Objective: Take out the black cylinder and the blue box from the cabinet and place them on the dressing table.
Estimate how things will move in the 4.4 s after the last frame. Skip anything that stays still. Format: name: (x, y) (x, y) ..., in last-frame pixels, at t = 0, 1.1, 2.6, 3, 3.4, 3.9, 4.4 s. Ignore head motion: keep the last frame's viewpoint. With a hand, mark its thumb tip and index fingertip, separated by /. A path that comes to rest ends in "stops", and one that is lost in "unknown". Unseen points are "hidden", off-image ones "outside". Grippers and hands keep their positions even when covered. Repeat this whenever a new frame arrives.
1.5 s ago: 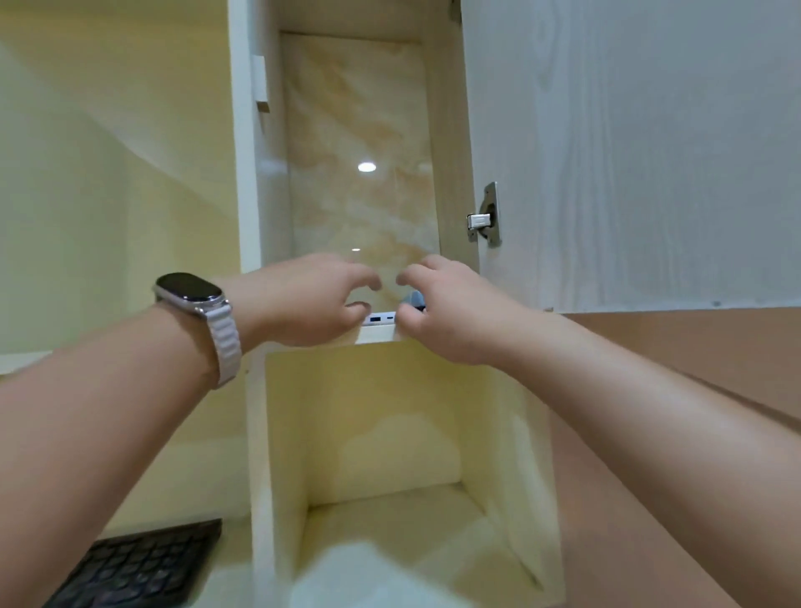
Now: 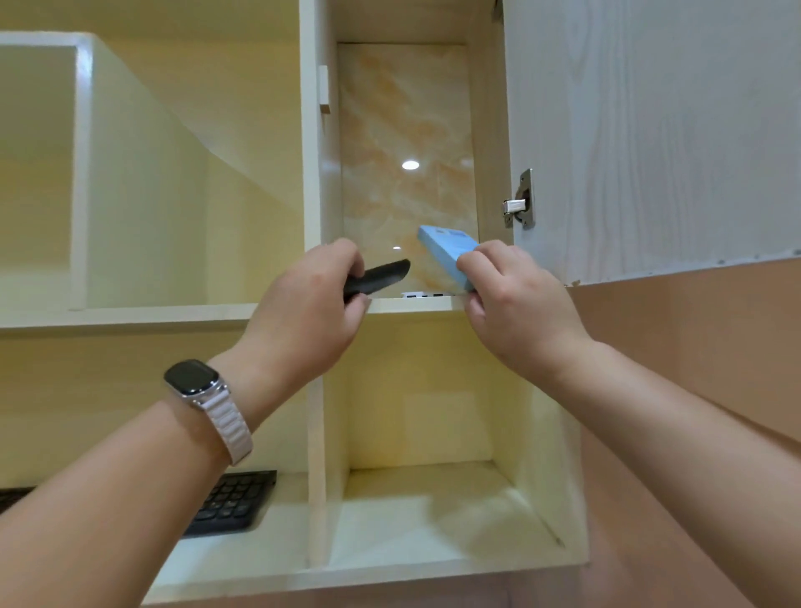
black cylinder: (370, 281) (410, 451) hidden hidden hidden hidden hidden
light blue box: (453, 256) (522, 432) hidden hidden hidden hidden hidden
left hand: (362, 290)/(358, 274) (413, 495)/(415, 484) unknown
right hand: (487, 292)/(477, 279) (530, 506)/(533, 491) unknown

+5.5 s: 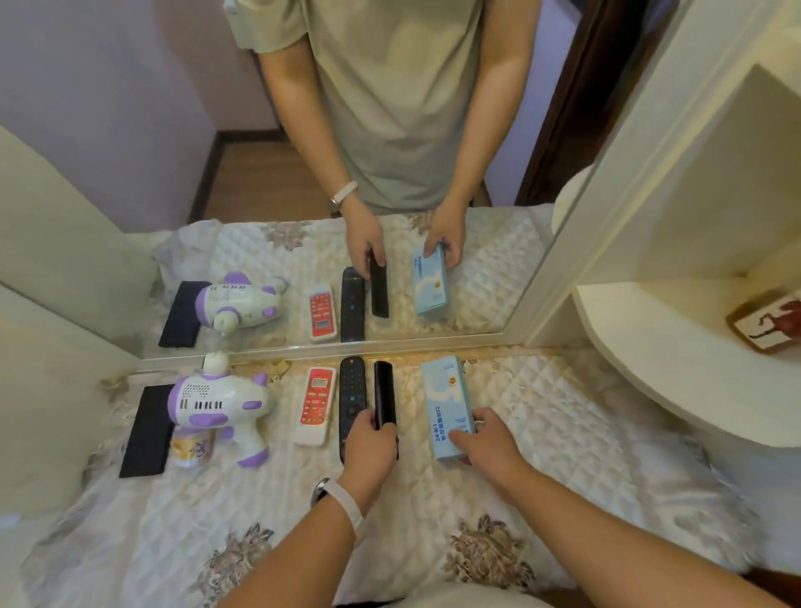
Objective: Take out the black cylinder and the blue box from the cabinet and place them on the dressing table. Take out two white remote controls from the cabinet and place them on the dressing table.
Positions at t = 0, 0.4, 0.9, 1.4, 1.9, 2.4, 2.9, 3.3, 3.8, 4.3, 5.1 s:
light blue box: (448, 407) (438, 402) (436, 398) (429, 372) (429, 372) hidden hidden hidden hidden hidden hidden
left hand: (389, 425)/(392, 415) (389, 419)/(394, 403) (390, 414)/(387, 393) (388, 461)/(375, 425) outside unknown
right hand: (453, 435)/(464, 419) (437, 413)/(443, 410) (439, 401)/(446, 380) (428, 440)/(418, 412) outside unknown

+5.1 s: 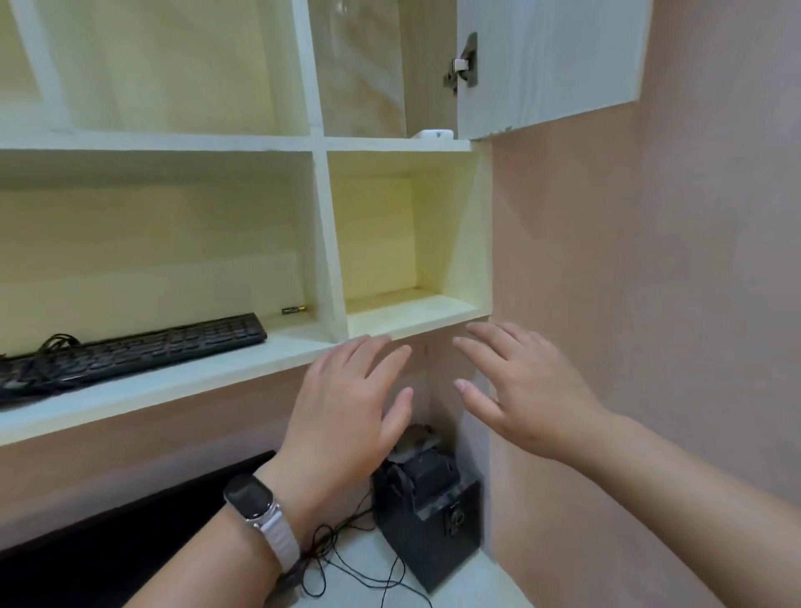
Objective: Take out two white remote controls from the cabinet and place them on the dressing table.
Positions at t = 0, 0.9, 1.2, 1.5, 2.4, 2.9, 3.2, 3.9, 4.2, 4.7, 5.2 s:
flat white power bank: (427, 134) (427, 134) (418, 127) (432, 123) (446, 120) (452, 237) (465, 308) outside outside hidden hidden
white remote with black label: (446, 134) (446, 134) (446, 134) (440, 126) (492, 141) (523, 230) (536, 310) outside outside hidden hidden
left hand: (402, 392)/(397, 354) (399, 111)/(395, 91) (396, 142)/(393, 148) (410, 127)/(407, 138) (395, 145)/(394, 135) (425, 250)/(424, 253) (454, 314)/(451, 315) outside/(645, 584) outside unknown
right hand: (461, 381)/(465, 347) (424, 135)/(427, 119) (418, 146)/(432, 141) (432, 142)/(433, 128) (489, 171)/(489, 157) (514, 261)/(520, 247) (535, 330)/(542, 322) outside outside unknown

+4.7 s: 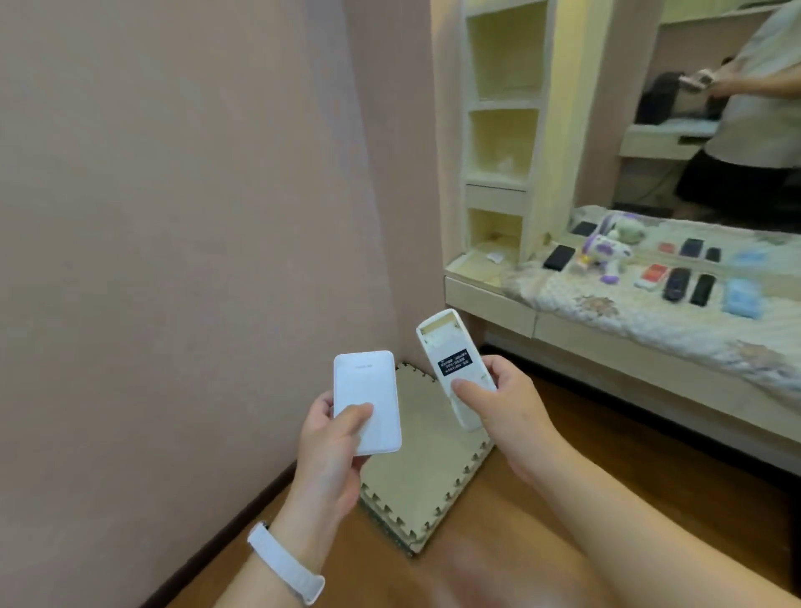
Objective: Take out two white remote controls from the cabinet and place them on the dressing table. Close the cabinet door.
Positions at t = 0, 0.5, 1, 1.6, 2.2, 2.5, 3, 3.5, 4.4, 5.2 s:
flat white power bank: (368, 402) (599, 365) (638, 299) (689, 286) (787, 280) (786, 289) (791, 311) (797, 317) (790, 314) (790, 314)
white remote with black label: (457, 367) (747, 375) (740, 292) (776, 272) outside outside outside outside outside hidden
left hand: (366, 410)/(357, 391) (622, 366)/(607, 344) (640, 285)/(636, 274) (696, 269)/(691, 259) outside outside/(797, 271) outside/(792, 290) (800, 299)/(798, 299) (789, 273)/(773, 268) (665, 283)/(641, 275)
right hand: (454, 384)/(458, 369) (730, 389)/(738, 376) (730, 304)/(737, 291) (765, 284)/(773, 274) outside outside outside outside outside (685, 276)/(663, 267)

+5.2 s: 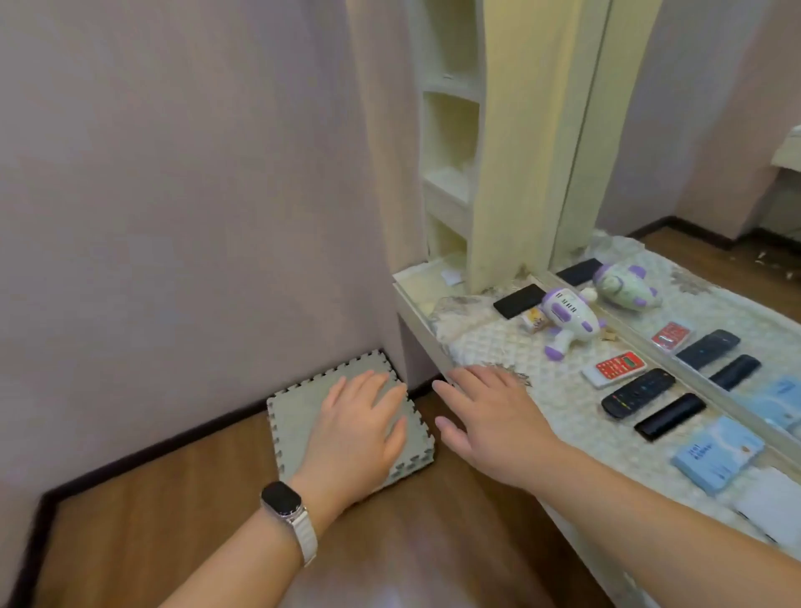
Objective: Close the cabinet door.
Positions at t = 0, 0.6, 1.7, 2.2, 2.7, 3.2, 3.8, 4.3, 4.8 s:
left hand: (400, 421)/(398, 393) (32, 471)/(32, 440) outside outside outside outside unknown
right hand: (442, 421)/(444, 391) (83, 446)/(97, 411) outside outside outside outside outside outside unknown

